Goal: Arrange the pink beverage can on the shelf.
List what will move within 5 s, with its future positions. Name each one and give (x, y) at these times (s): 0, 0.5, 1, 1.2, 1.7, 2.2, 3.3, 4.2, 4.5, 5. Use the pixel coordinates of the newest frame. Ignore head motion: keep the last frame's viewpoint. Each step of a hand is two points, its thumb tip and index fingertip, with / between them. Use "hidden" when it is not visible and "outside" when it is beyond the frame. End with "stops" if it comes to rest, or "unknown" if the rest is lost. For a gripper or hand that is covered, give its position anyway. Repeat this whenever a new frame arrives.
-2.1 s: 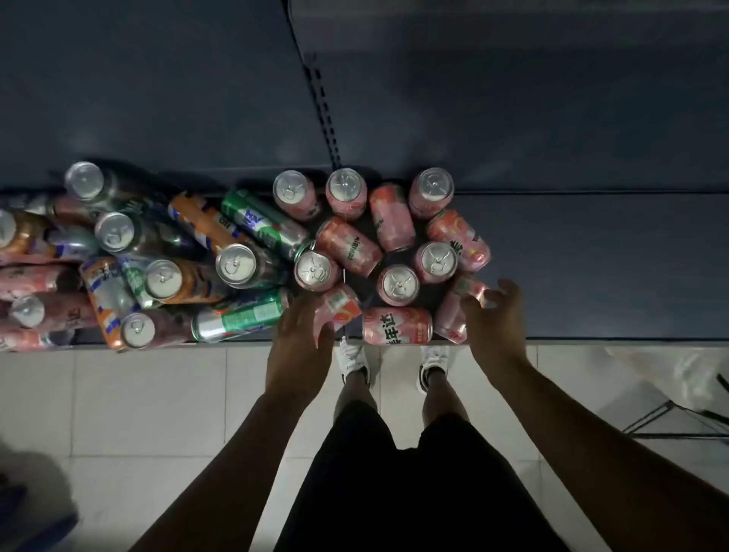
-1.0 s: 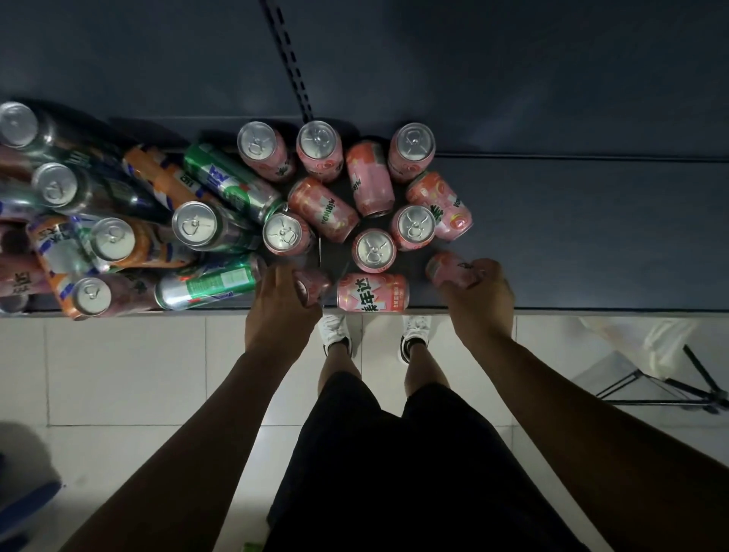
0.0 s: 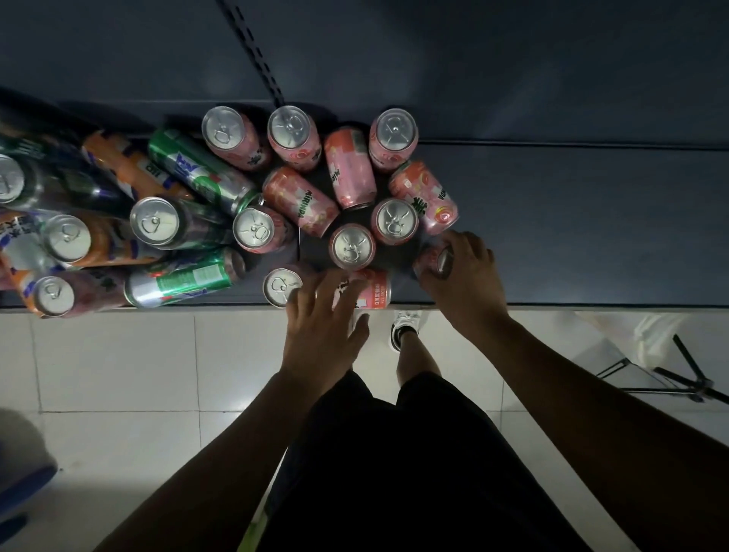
pink beverage can: (434, 261) (452, 255) stops
pink beverage can: (362, 289) (360, 289) (361, 292) (367, 291) (379, 285) stops
pink beverage can: (424, 196) (424, 196) (419, 192) (419, 192) (430, 189) (457, 202) (464, 205) stops
pink beverage can: (301, 200) (301, 200) (301, 200) (301, 200) (301, 200) (301, 200) (310, 204) (316, 210) (316, 210) (306, 201)
pink beverage can: (350, 167) (350, 167) (350, 167) (350, 167) (350, 167) (350, 167) (346, 162) (346, 166) (361, 184) (358, 176)
left hand: (360, 316)/(355, 282) (334, 344)/(355, 288) (333, 327)/(368, 277) (334, 322)/(363, 279) (378, 324)/(389, 288) (389, 321)/(391, 286) (307, 220)/(312, 176) (297, 239)/(316, 183) (312, 239)/(315, 175) (307, 241)/(308, 183)
right hand: (421, 271)/(440, 240) (462, 207)/(456, 216) (423, 215)/(437, 205) (418, 219)/(428, 206) (419, 208)/(445, 192) (442, 217)/(463, 174) (341, 179)/(362, 177) (335, 189)/(364, 177) (346, 201)/(367, 149) (346, 197)/(350, 150)

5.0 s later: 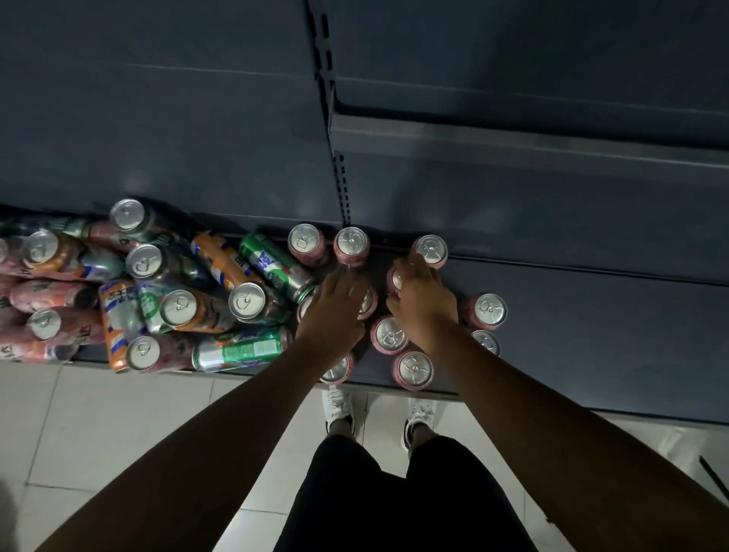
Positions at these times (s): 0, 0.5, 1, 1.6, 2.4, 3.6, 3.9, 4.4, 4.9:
tall green soda can: (240, 349) (240, 349) (240, 349) (250, 350) (259, 354) (274, 354) (273, 351) (273, 351) (265, 353)
tall green soda can: (277, 265) (277, 265) (277, 265) (273, 263) (274, 259) (277, 261) (291, 263) (292, 272) (292, 272)
left hand: (356, 327)/(362, 282) (338, 395)/(317, 340) (237, 396)/(229, 345) (220, 404)/(238, 347) (214, 396)/(236, 337) (267, 389)/(265, 346) (272, 364)/(273, 324) (265, 389)/(268, 341) (194, 382)/(170, 337)
right hand: (391, 295)/(397, 261) (356, 317)/(359, 276) (280, 306)/(293, 281) (291, 286)/(308, 289) (284, 295)/(306, 291) (285, 297)/(311, 276) (280, 287)/(295, 245) (283, 294)/(294, 249) (238, 309)/(254, 264)

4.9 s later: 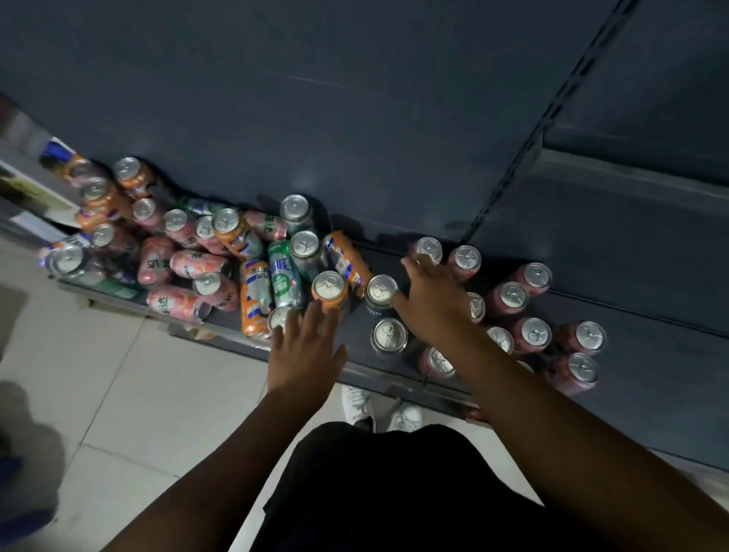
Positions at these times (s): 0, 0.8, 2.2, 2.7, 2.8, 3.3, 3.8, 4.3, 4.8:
tall orange soda can: (349, 262) (349, 262) (347, 255) (353, 246) (361, 246) (372, 249) (360, 245) (368, 245) (368, 245)
tall green soda can: (285, 274) (285, 274) (281, 256) (272, 249) (275, 250) (290, 275) (293, 274) (288, 278) (288, 278)
left hand: (347, 345)/(332, 304) (278, 304)/(269, 276) (307, 290)/(278, 249) (292, 255)/(276, 259) (296, 260)/(279, 258) (304, 282)/(292, 266) (301, 280)/(289, 258) (252, 296)/(243, 260) (240, 308)/(228, 274)
right hand: (395, 290)/(406, 258) (347, 255)/(354, 237) (347, 289)/(354, 276) (338, 249)/(363, 239) (347, 250)/(368, 233) (357, 260)/(372, 227) (336, 250)/(354, 226) (298, 268)/(316, 235) (249, 246)/(257, 215)

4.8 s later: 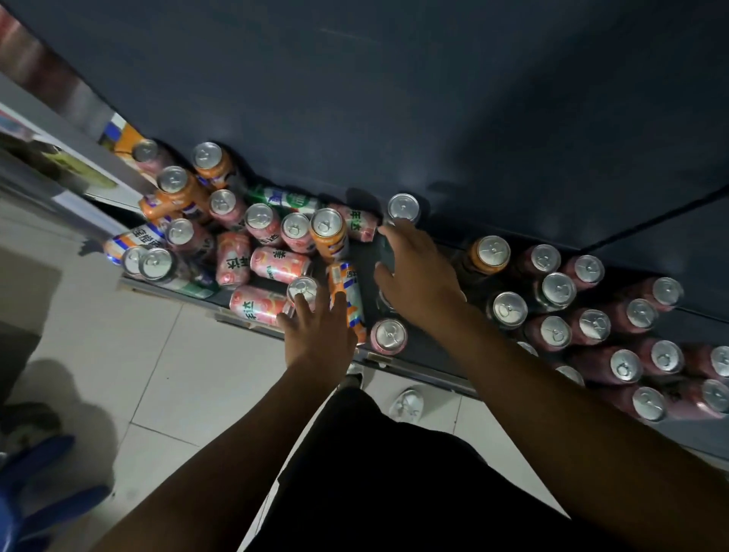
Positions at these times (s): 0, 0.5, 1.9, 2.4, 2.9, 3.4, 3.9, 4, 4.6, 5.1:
pink beverage can: (355, 223) (340, 214) (345, 220) (365, 215) (358, 220) stops
left hand: (354, 327)/(337, 288) (343, 361)/(336, 326) (364, 320)/(328, 317) (360, 313)/(335, 287) (359, 316)/(358, 270) (333, 318)/(328, 256) (257, 356)/(250, 301) (254, 360)/(246, 306) (212, 351)/(236, 311) (237, 319)/(256, 312)
right hand: (379, 264)/(383, 225) (353, 221)/(343, 190) (357, 228)/(361, 204) (366, 238)/(364, 200) (355, 237)/(353, 213) (358, 263)/(368, 225) (305, 318)/(318, 275) (294, 318)/(306, 277) (266, 291)/(287, 267) (272, 286)/(283, 262)

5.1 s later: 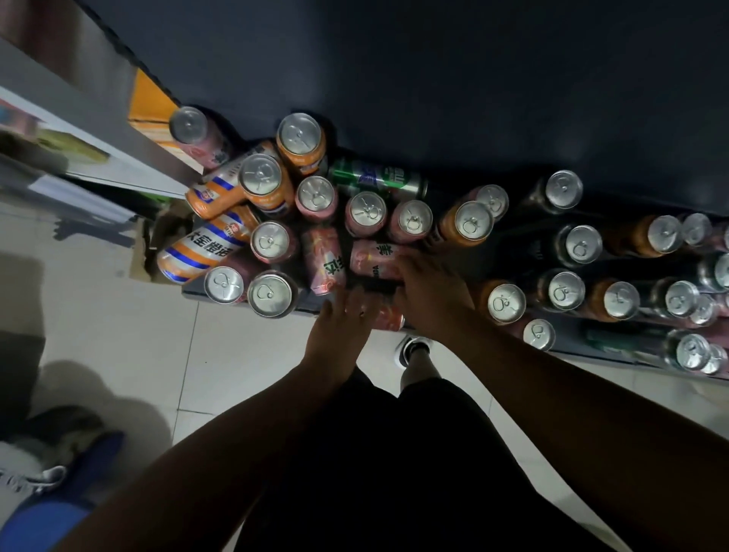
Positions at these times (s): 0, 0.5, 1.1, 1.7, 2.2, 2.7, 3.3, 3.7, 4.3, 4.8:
pink beverage can: (374, 311) (374, 313) (354, 313) (370, 305) (384, 305) stops
pink beverage can: (379, 259) (373, 257) (365, 261) (398, 265) stops
pink beverage can: (325, 259) (325, 259) (325, 259) (325, 259) (325, 259) (331, 248) (326, 248) (333, 251) (341, 251) hidden
tall green soda can: (378, 179) (378, 179) (378, 179) (378, 179) (378, 179) (378, 179) (365, 175) (362, 177) (378, 173) (407, 170)
left hand: (350, 331)/(359, 315) (345, 325)/(363, 296) (344, 336)/(357, 303) (363, 351)/(371, 306) (390, 333)/(382, 287) (350, 293)/(352, 247) (352, 273)/(309, 229) (353, 270)/(319, 225) (373, 261)/(342, 236) (372, 271)/(350, 236)
right hand: (396, 294)/(396, 260) (392, 286)/(390, 258) (377, 277)/(375, 261) (409, 284)/(409, 234) (400, 260)/(406, 228) (396, 175)/(416, 153) (391, 154)/(412, 166) (374, 168)/(395, 191) (386, 171)/(396, 182) (393, 177)/(434, 151)

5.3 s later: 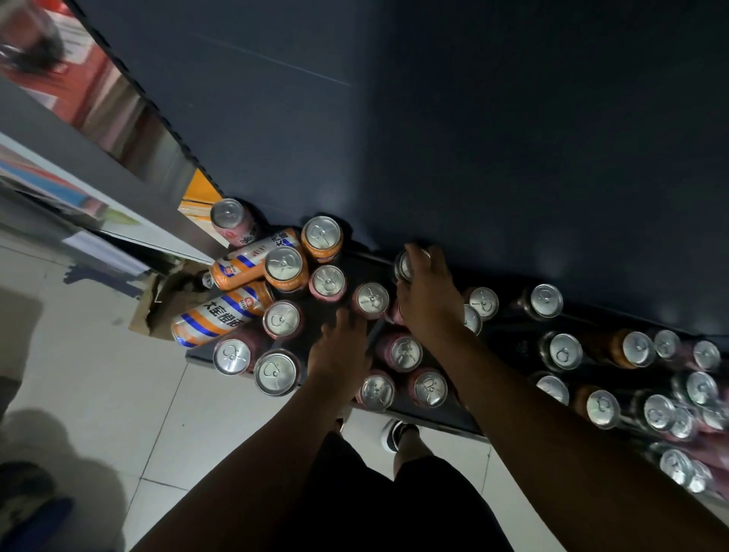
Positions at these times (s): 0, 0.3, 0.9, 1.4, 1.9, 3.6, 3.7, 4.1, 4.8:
tall orange soda can: (222, 314) (222, 314) (222, 314) (222, 314) (222, 314) (183, 337) (175, 337) (171, 321) (217, 290)
tall orange soda can: (253, 259) (253, 259) (253, 259) (253, 259) (253, 259) hidden (273, 246) (269, 242) (263, 225)
left hand: (369, 353)/(360, 312) (372, 341)/(362, 304) (310, 397)/(294, 349) (251, 420)/(229, 373) (213, 331)/(208, 294) (184, 358)/(184, 329) (176, 363)/(175, 325) (180, 355)/(174, 299) (226, 317)/(216, 275)
right hand: (400, 283)/(408, 244) (415, 300)/(426, 261) (375, 376)/(388, 325) (336, 409)/(345, 356) (258, 328)/(274, 284) unknown

